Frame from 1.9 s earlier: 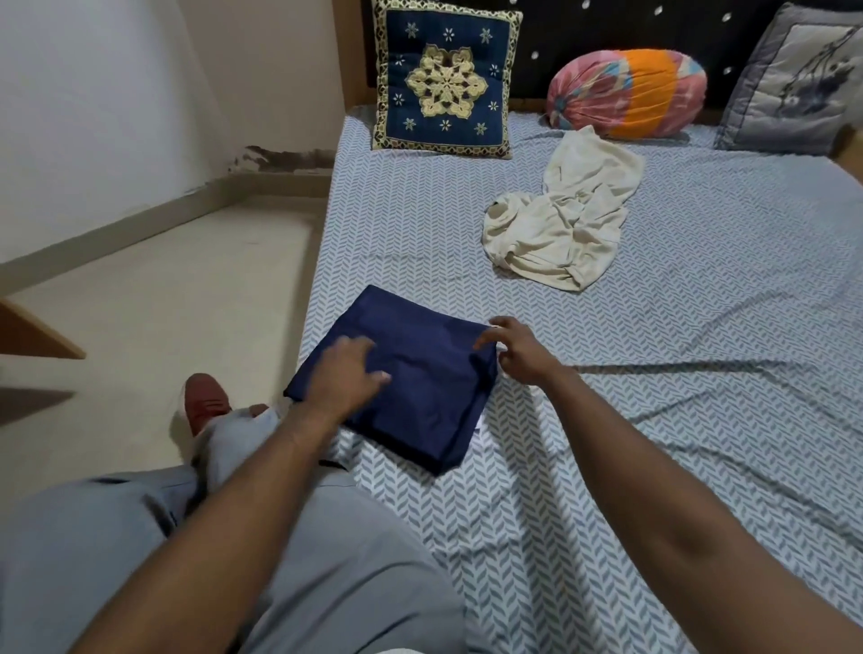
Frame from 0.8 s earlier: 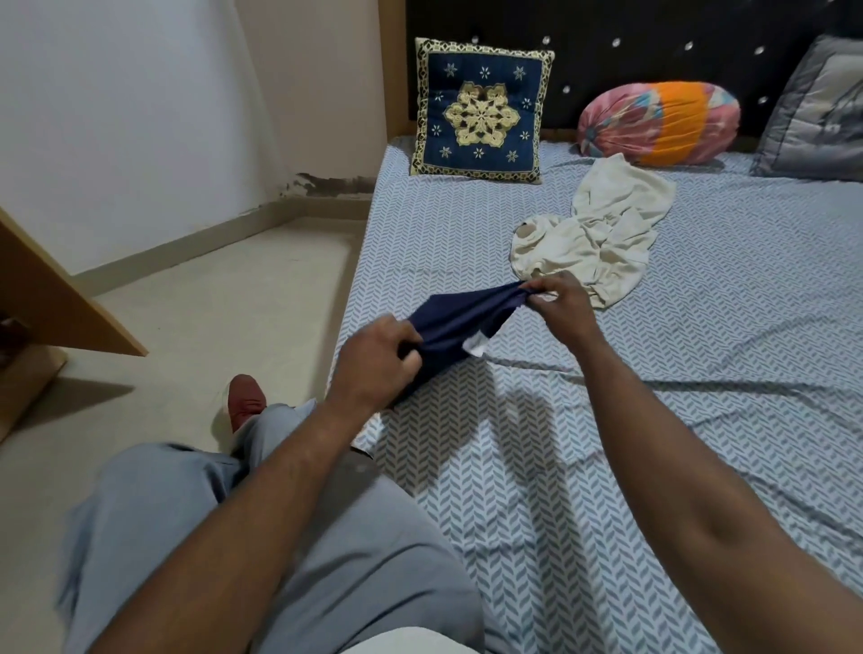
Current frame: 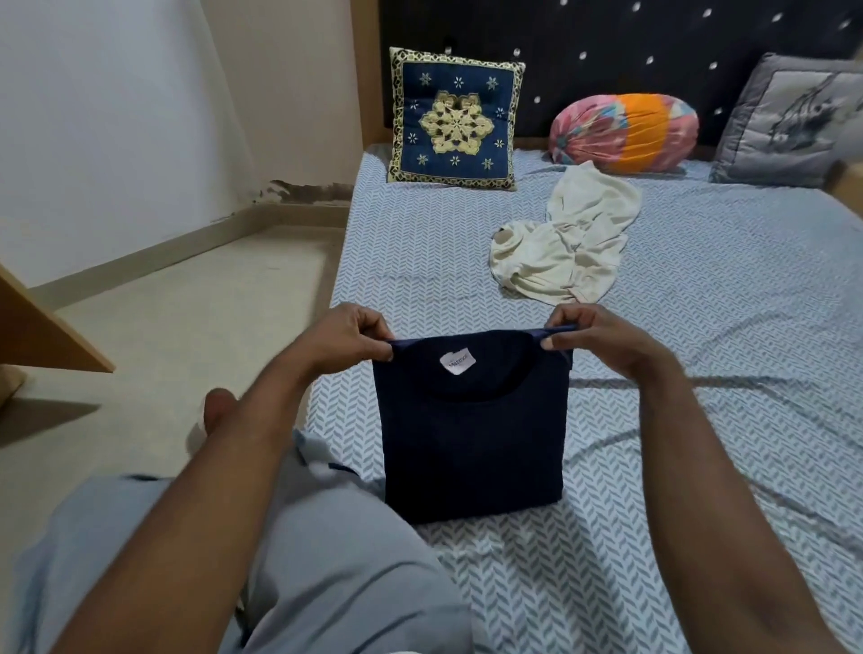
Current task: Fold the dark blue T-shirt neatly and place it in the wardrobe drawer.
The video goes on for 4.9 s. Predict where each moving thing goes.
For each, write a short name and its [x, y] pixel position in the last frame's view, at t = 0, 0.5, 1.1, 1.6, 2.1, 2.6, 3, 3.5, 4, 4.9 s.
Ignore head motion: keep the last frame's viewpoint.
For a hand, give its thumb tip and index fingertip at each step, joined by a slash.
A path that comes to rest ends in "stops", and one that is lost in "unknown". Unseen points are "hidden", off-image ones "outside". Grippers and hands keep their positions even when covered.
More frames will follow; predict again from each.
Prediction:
dark blue T-shirt: [473, 429] [460, 415] [460, 413] [458, 414] [460, 415] [454, 419] [454, 419] [459, 415] stops
left hand: [385, 358]/[390, 353] [401, 343]/[385, 338] [400, 415]/[386, 408] [455, 476]/[455, 429] [420, 391]/[395, 352] [420, 391]/[392, 332] [422, 389]/[383, 331] [413, 407]/[391, 401] [409, 410]/[389, 360] [409, 424]/[404, 374]
right hand: [545, 350]/[550, 343] [501, 338]/[521, 330] [528, 416]/[542, 423] [496, 459]/[502, 444] [498, 375]/[501, 368] [457, 348]/[445, 332] [446, 372]/[442, 358] [505, 387]/[545, 380] [502, 395]/[517, 364] [506, 404]/[504, 367]

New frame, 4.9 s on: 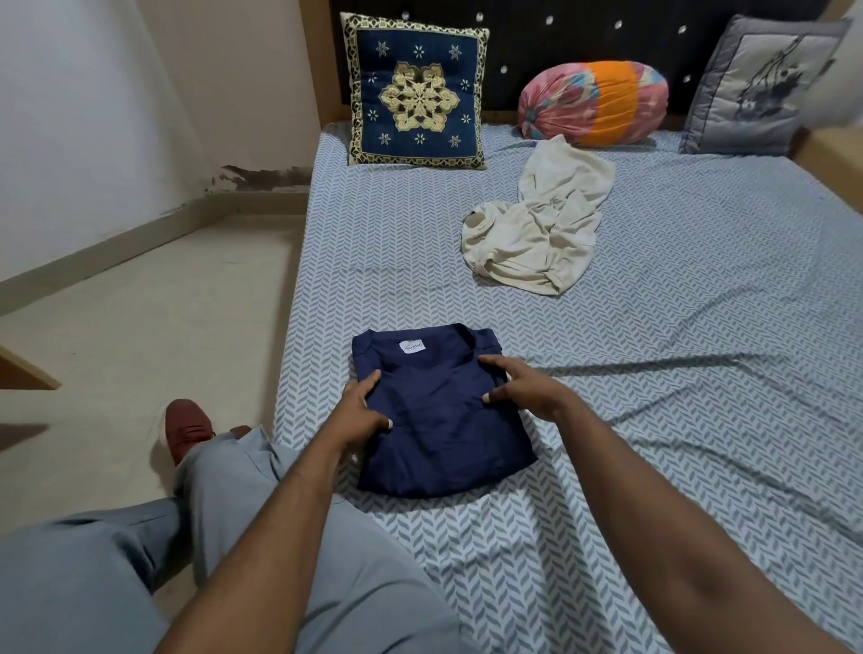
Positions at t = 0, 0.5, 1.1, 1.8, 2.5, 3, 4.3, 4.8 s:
dark blue T-shirt: [434, 411] [431, 396] [278, 335] outside hidden outside hidden outside
left hand: [384, 429]/[376, 376] [385, 407]/[366, 347] [229, 346]/[216, 292] outside unknown
right hand: [485, 401]/[481, 361] [479, 386]/[481, 332] [326, 326]/[328, 268] outside unknown

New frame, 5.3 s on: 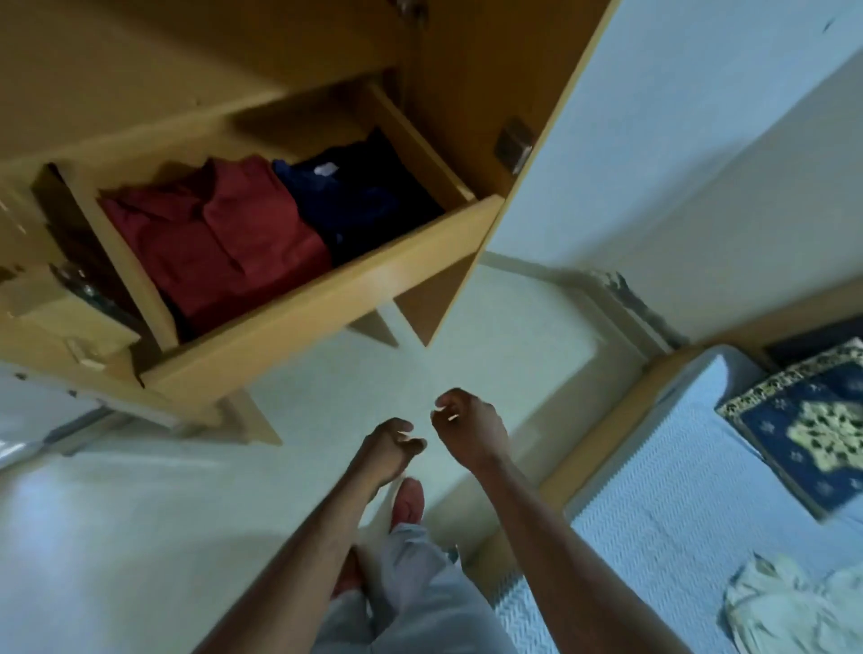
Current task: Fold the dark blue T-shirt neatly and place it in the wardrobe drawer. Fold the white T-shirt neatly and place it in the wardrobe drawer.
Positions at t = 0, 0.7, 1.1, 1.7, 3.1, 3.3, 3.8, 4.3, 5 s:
white T-shirt: [798, 610] [798, 610] [798, 610] [798, 610] [644, 573] [645, 572] [642, 588] [655, 599] [640, 643]
left hand: [430, 443]/[415, 433] [471, 520]/[467, 508] [571, 581]/[566, 559] [597, 636]/[625, 585] [566, 575]/[568, 580] [554, 562]/[560, 557] [529, 576]/[546, 567] [551, 583]/[558, 562] [631, 561]/[640, 562]
right hand: [437, 413]/[436, 405] [484, 494]/[482, 490] [606, 578]/[602, 564] [708, 638]/[723, 618] outside outside outside outside outside

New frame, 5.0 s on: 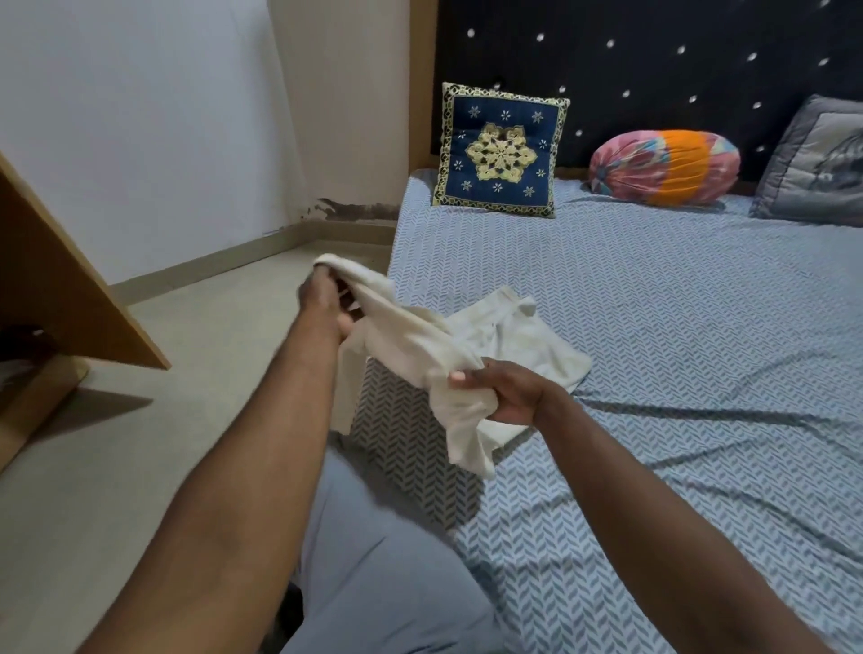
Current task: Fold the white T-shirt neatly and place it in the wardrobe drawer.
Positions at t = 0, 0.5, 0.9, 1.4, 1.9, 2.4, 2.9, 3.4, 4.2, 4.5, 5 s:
white T-shirt: [458, 357] [644, 368] [640, 365] [640, 359] [571, 371] [564, 383] [563, 385] [545, 380] [564, 396] [564, 399] [564, 382]
left hand: [338, 268]/[353, 266] [536, 337]/[536, 324] [506, 407]/[497, 387] [515, 321]/[519, 305] [422, 380]/[426, 368] [434, 445]/[405, 421] [420, 411]/[422, 395] [359, 347]/[361, 337] [359, 366]/[363, 350] [357, 344]/[361, 331] [370, 318]/[373, 305]
right hand: [448, 380]/[428, 380] [735, 413]/[773, 443] [536, 430]/[540, 404] [521, 306]/[519, 314] [476, 369]/[487, 376] [466, 399]/[456, 380] [437, 404]/[439, 394] [581, 445]/[596, 413] [733, 478]/[755, 481] [549, 486]/[560, 489] [572, 415]/[574, 424]

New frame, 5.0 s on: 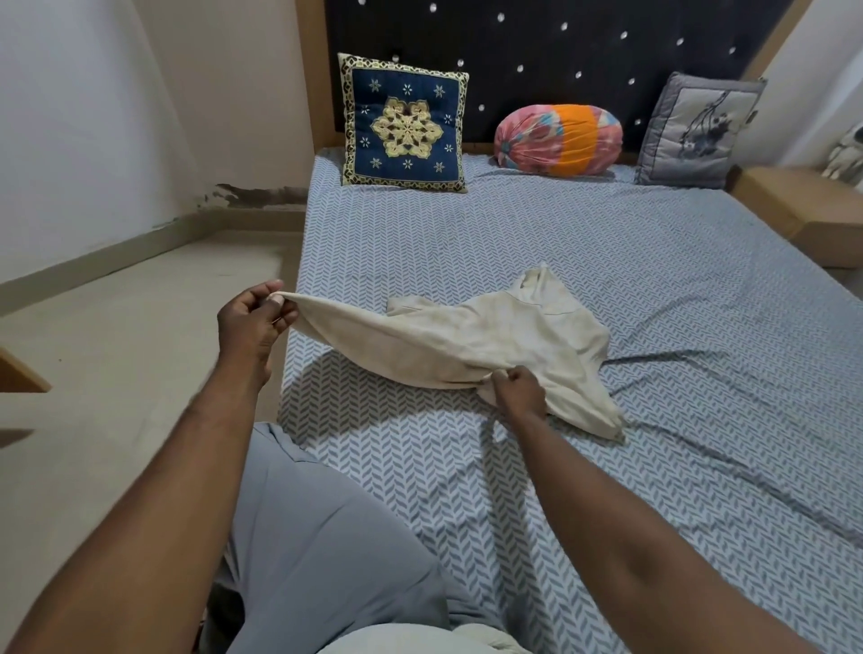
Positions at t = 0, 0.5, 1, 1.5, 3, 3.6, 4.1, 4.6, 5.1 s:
white T-shirt: [485, 345] [484, 337] [472, 360] [469, 370] [491, 71] [459, 241] [448, 316] [444, 370] [447, 363]
left hand: [280, 301]/[282, 287] [292, 340]/[297, 330] [272, 377]/[279, 355] [263, 378]/[273, 361] outside [322, 297]/[324, 302] [299, 406]/[302, 396] [300, 470]/[296, 460] [358, 481]/[358, 454]
right hand: [496, 376]/[498, 384] [610, 336]/[605, 338] [539, 421]/[548, 420] [491, 458]/[494, 445] [638, 49]/[645, 35] [566, 272]/[560, 261] [575, 368]/[571, 357] [568, 463]/[579, 451] [557, 421]/[614, 420]

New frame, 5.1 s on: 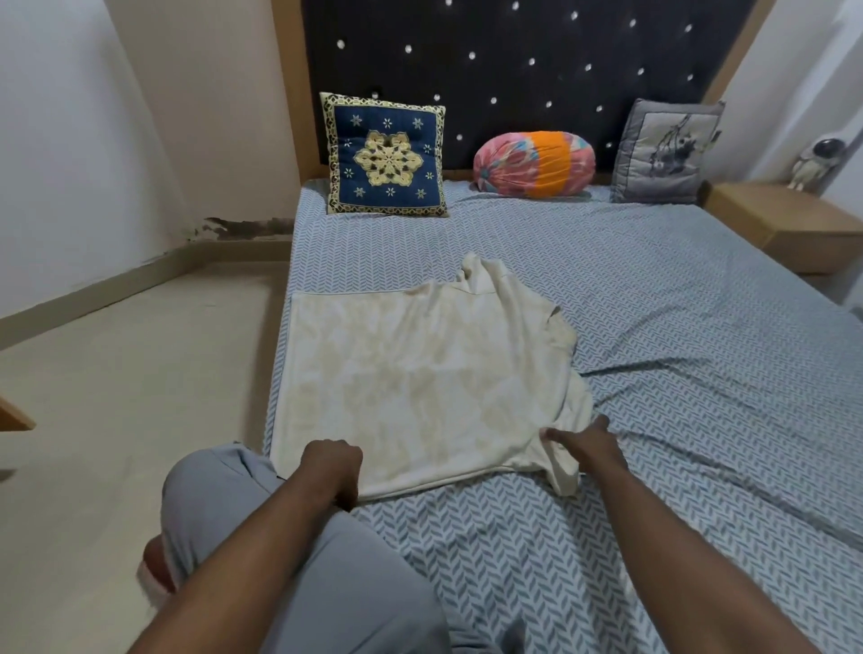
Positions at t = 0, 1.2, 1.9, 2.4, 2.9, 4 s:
white T-shirt: [431, 380] [444, 300] [421, 297] [420, 296] [409, 304] [460, 309]
left hand: [344, 503]/[344, 476] [319, 182]/[333, 190] [378, 361]/[379, 340] [367, 340]/[366, 343] [302, 355]/[279, 357] [368, 364]/[357, 364]
right hand: [544, 433]/[600, 430] [555, 152]/[542, 151] [437, 379]/[471, 356] [462, 361]/[461, 361] [443, 401]/[448, 382] [614, 374]/[632, 373]

